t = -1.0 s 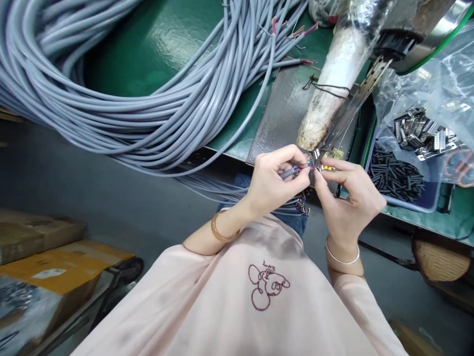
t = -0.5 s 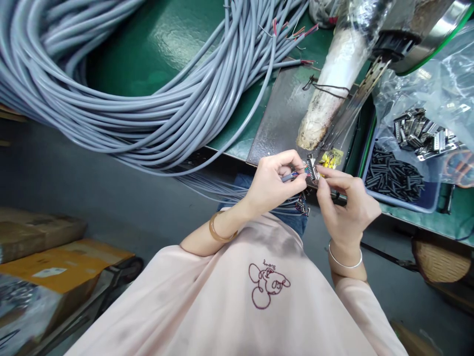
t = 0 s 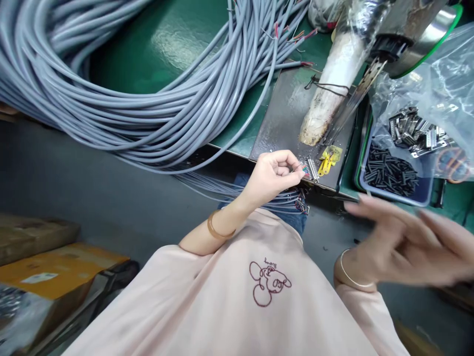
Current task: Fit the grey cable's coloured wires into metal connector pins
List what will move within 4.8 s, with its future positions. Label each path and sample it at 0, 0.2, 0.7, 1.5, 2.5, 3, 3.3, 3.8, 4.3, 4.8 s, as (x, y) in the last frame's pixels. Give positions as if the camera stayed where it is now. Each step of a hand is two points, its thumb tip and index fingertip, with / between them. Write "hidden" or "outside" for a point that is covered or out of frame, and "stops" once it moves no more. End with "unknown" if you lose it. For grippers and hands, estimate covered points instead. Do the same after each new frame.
grey cable end with coloured wires and metal connector: (309, 170) (311, 167) (313, 159) (308, 203) (317, 192) (314, 198) (313, 199) (316, 196) (317, 191) (311, 179)
thin silver solder wire: (348, 145) (349, 144) (349, 135) (386, 143) (345, 152) (344, 158) (344, 160) (344, 161) (344, 159) (341, 159)
left hand: (306, 175)/(296, 176) (307, 172)/(299, 173) (308, 166)/(302, 168) (301, 209)/(304, 211) (317, 195)/(314, 195) (315, 199)/(312, 200) (312, 202)/(311, 202) (301, 203)/(305, 190) (313, 197)/(305, 197) (312, 189)/(303, 190)

